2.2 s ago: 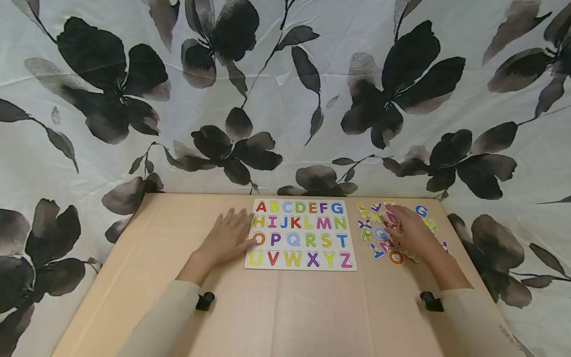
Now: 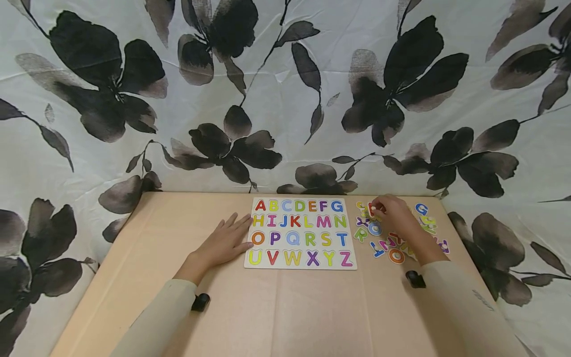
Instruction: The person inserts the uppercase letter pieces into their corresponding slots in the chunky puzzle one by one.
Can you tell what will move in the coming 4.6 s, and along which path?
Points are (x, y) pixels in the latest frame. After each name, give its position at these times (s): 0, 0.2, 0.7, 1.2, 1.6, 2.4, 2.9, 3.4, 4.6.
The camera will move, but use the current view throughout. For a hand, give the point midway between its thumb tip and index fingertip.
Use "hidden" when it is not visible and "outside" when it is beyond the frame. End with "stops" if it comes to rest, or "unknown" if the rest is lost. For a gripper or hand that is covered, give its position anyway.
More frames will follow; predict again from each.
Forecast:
red letter A piece: (371, 209) (359, 208) (313, 203) (278, 201) (262, 203) stops
right hand: (372, 210) (359, 208) (312, 203) (277, 201) (260, 204) (258, 203) (290, 201) (339, 205) (431, 216)

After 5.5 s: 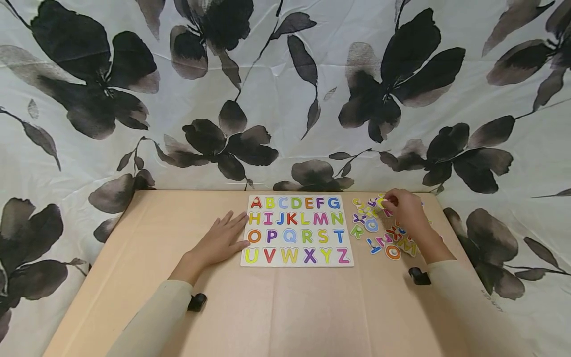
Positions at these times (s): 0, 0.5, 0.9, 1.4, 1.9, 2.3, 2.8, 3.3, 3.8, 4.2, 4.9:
yellow letter B piece: (381, 203) (318, 200) (282, 199) (269, 203) stops
light blue letter C piece: (411, 220) (411, 220) (411, 220) (411, 220) (411, 220) (411, 220) (411, 220) (411, 220) (411, 220) (410, 220) (375, 207)
right hand: (384, 202) (318, 200) (281, 199) (265, 201) (266, 200) (284, 200) (337, 202) (398, 206) (416, 218) (411, 220) (377, 208)

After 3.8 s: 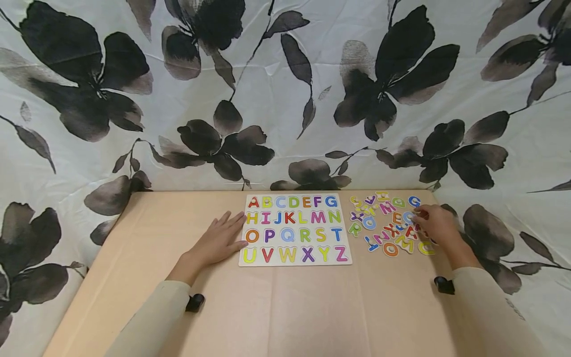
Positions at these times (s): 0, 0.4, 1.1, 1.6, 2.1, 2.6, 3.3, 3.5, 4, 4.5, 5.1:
light blue letter C piece: (408, 217) (407, 218) (372, 206) (326, 201) (288, 199) (278, 203) (278, 202) stops
right hand: (414, 216) (409, 219) (375, 206) (325, 202) (285, 199) (277, 203) (276, 202) (277, 200) (301, 195) (355, 191) (397, 195)

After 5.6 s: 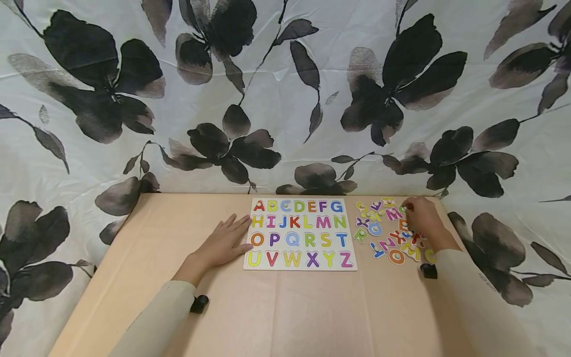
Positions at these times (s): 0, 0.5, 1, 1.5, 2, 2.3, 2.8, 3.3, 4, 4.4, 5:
green letter D piece: (403, 209) (402, 207) (375, 208) (339, 207) (312, 203) (300, 202) stops
right hand: (405, 208) (404, 207) (379, 208) (341, 210) (311, 204) (301, 203) (296, 206) (297, 204) (337, 208) (364, 213) (404, 218)

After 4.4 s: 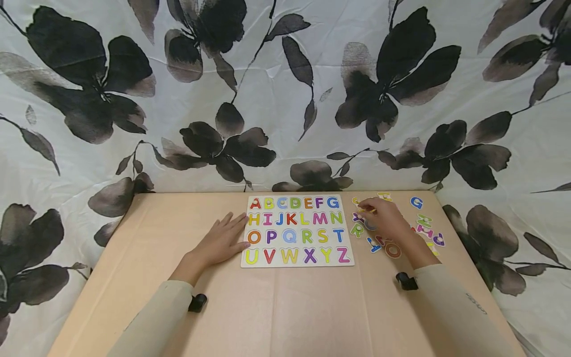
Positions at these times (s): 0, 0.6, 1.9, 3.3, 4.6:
orange letter E piece: (399, 220) (400, 220) (354, 205) (308, 205) (308, 203)
right hand: (360, 211) (400, 216) (355, 206) (304, 205) (348, 198)

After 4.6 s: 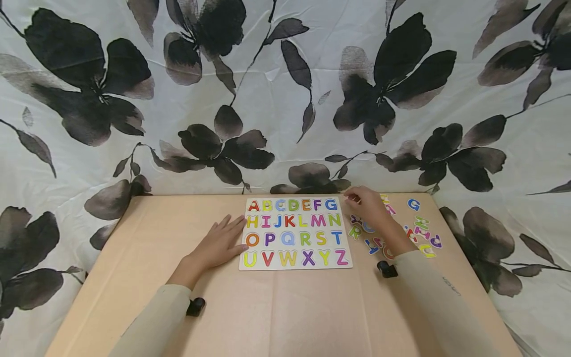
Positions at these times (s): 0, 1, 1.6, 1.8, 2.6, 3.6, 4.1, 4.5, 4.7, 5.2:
purple letter F piece: (370, 203) (370, 203) (370, 203) (369, 202) (362, 200) (319, 200) stops
right hand: (345, 199) (394, 217) (373, 202) (368, 201) (361, 200) (318, 199) (314, 203) (316, 203) (327, 201) (375, 197)

